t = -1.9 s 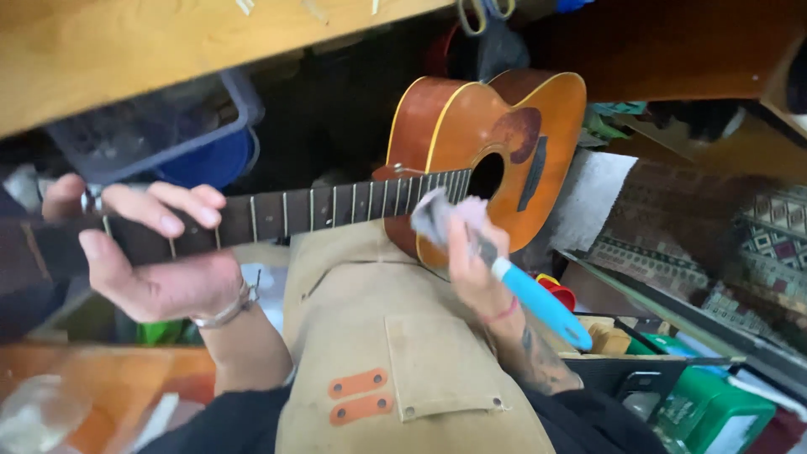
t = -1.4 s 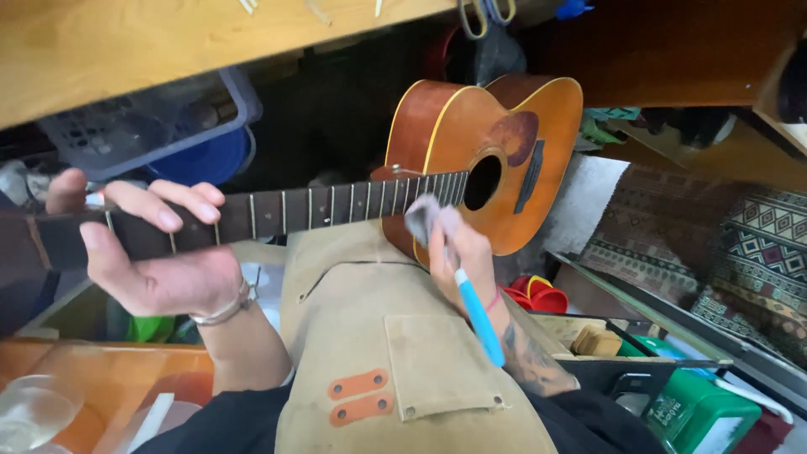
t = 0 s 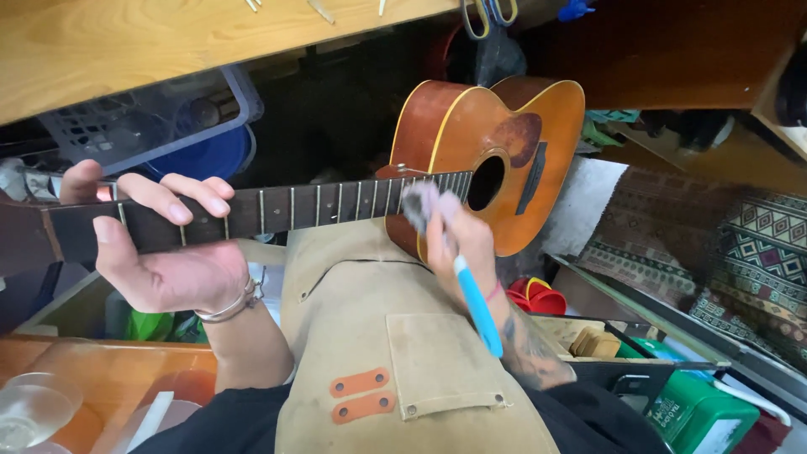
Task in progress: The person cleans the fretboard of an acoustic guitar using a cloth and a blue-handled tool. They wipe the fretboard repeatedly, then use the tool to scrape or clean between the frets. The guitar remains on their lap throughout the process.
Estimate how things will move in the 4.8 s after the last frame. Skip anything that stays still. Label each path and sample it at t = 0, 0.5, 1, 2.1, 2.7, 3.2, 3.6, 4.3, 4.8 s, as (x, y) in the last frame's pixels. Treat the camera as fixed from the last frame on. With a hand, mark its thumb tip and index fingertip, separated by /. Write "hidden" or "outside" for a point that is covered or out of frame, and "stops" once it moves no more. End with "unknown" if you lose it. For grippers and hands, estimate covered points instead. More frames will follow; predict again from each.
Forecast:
pale purple cloth: (426, 203) (440, 189) (455, 201) (428, 236) (451, 190) (454, 181) (456, 218) (467, 192) (468, 182)
blue-handled scraper tool: (464, 275) (490, 252) (507, 258) (479, 250) (489, 254) (505, 231) (517, 260) (520, 236) (524, 232)
right hand: (435, 217)/(433, 219) (448, 193)/(437, 189) (463, 203)/(461, 218) (471, 220)/(448, 206) (459, 199)/(454, 205) (465, 184)/(462, 198) (482, 218)/(473, 210) (477, 190)/(473, 210) (482, 181)/(472, 202)

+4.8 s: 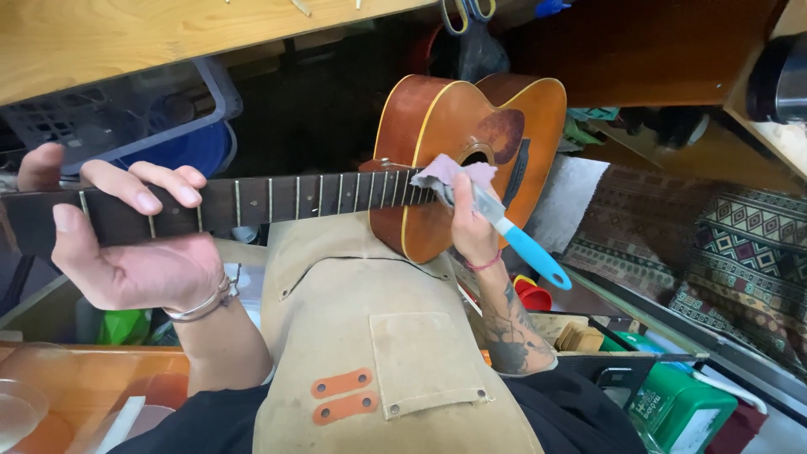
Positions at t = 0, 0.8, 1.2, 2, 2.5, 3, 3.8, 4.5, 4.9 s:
pale purple cloth: (449, 178) (439, 191) (438, 213) (445, 177) (446, 180) (461, 208) (445, 181) (446, 178) (442, 227)
blue-handled scraper tool: (504, 227) (485, 250) (496, 242) (495, 225) (493, 236) (523, 258) (493, 234) (487, 231) (494, 264)
left hand: (67, 213)/(58, 154) (66, 217)/(53, 157) (66, 213)/(59, 156) (73, 213)/(64, 155) (73, 210)/(62, 153) (69, 206)/(62, 147) (68, 213)/(61, 148) (75, 208)/(72, 143) (71, 208)/(70, 144)
right hand: (463, 176)/(453, 198) (449, 194)/(449, 208) (458, 215)/(452, 205) (454, 175)/(454, 199) (452, 182)/(451, 204) (465, 209)/(468, 223) (457, 182)/(451, 196) (457, 180)/(451, 189) (454, 228)/(458, 244)

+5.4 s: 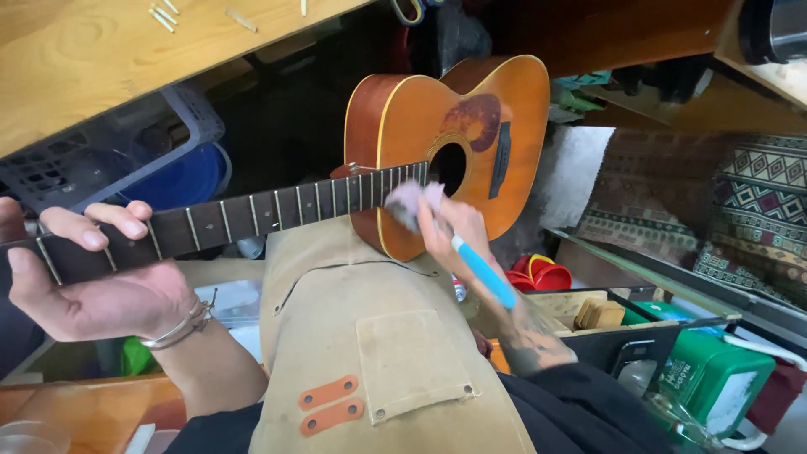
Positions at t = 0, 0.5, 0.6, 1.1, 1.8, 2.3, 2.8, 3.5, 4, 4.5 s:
acoustic guitar: (411, 182) (414, 183) (412, 183) (415, 181) (412, 181) (414, 181) (408, 183) (396, 183) (354, 180) (325, 174)
pale purple cloth: (414, 203) (426, 174) (424, 177) (425, 171) (431, 168) (429, 172) (430, 193) (448, 208) (401, 148) (277, 38)
blue-handled scraper tool: (460, 247) (476, 222) (467, 230) (467, 220) (473, 219) (470, 229) (480, 221) (519, 227) (491, 163) outside
left hand: (19, 262)/(9, 201) (21, 263)/(8, 202) (21, 264)/(13, 204) (22, 257)/(12, 194) (20, 258)/(10, 199) (22, 261)/(10, 197) (22, 255)/(9, 197) (9, 251)/outside (32, 196)/(9, 172) (89, 174)/(31, 156)
right hand: (424, 204)/(424, 200) (437, 175)/(440, 203) (431, 180)/(436, 207) (436, 177)/(431, 183) (441, 172)/(434, 183) (438, 178)/(433, 182) (448, 194)/(444, 182) (467, 213)/(469, 190) (404, 143)/(414, 155) (275, 12)/(300, 13)

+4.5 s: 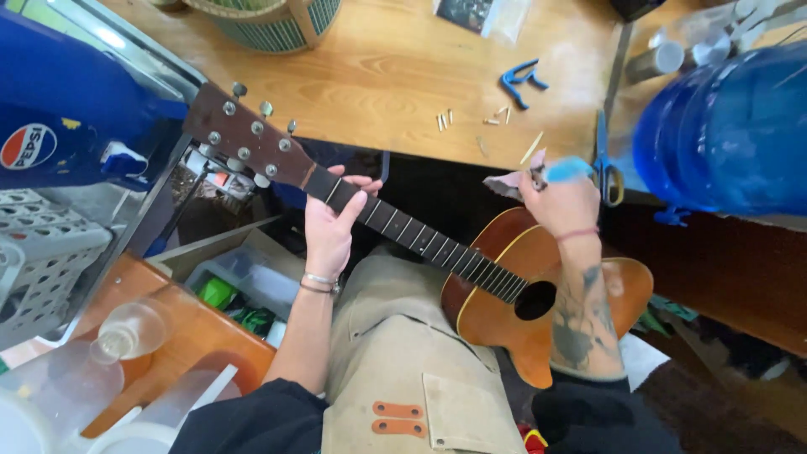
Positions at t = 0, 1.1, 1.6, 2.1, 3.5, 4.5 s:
acoustic guitar: (502, 284) (485, 256) (483, 260) (494, 261) stops
pale purple cloth: (514, 183) (575, 159) (632, 181) (619, 269) (495, 294) (489, 297)
blue-handled scraper tool: (555, 173) (563, 104) (563, 104) (563, 104) hidden hidden
left hand: (361, 194)/(341, 166) (353, 156)/(350, 154) (364, 163)/(368, 161) (376, 179)/(365, 186) (472, 257)/(455, 248) (477, 257)/(456, 249)
right hand: (527, 171)/(539, 179) (566, 140)/(586, 152) (649, 168)/(646, 169) (630, 257)/(639, 254) (504, 264)/(510, 272) (504, 266)/(510, 274)

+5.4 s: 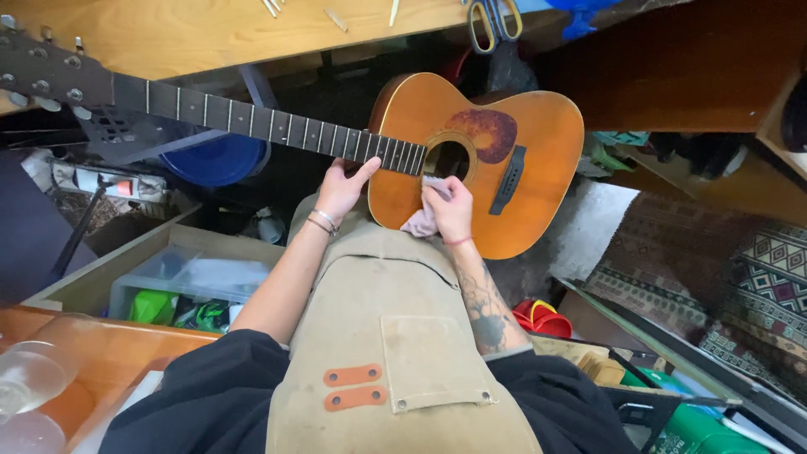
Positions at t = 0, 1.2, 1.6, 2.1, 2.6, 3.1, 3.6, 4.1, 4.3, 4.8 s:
acoustic guitar: (411, 158) (435, 164) (435, 164) (416, 161) (418, 154) stops
pale purple cloth: (425, 212) (452, 225) (446, 230) (423, 200) (429, 184) (428, 175) (431, 178) (434, 183) (436, 187) (434, 178)
left hand: (386, 159)/(366, 158) (444, 227)/(442, 225) (441, 227)/(430, 230) (415, 205)/(415, 219) (414, 207)/(412, 219) (417, 210)/(412, 212) stops
right hand: (425, 190)/(434, 187) (457, 218)/(458, 212) (455, 207)/(453, 202) (421, 170)/(432, 167) (423, 173)/(425, 171) (424, 168)/(426, 165) (424, 164)/(426, 162) (424, 158)/(428, 156) (420, 165)/(426, 163) (425, 150)/(431, 147)

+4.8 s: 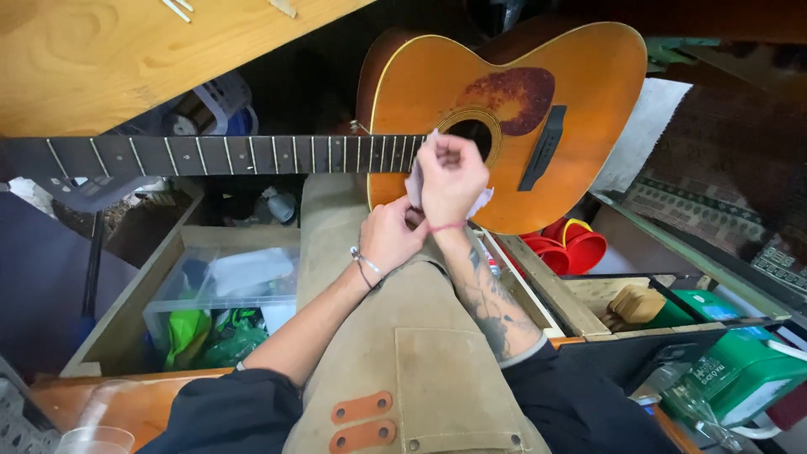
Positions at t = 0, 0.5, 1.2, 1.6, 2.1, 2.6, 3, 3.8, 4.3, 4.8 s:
pale purple cloth: (444, 183) (442, 182) (451, 190) (455, 190) (460, 189) (458, 190) (459, 190) (459, 187) stops
right hand: (428, 147)/(435, 144) (428, 153)/(434, 151) (426, 185)/(429, 183) (421, 172)/(422, 171) (424, 159)/(425, 159) (425, 145)/(428, 146) (417, 182)/(420, 182) (416, 147)/(418, 148) stops

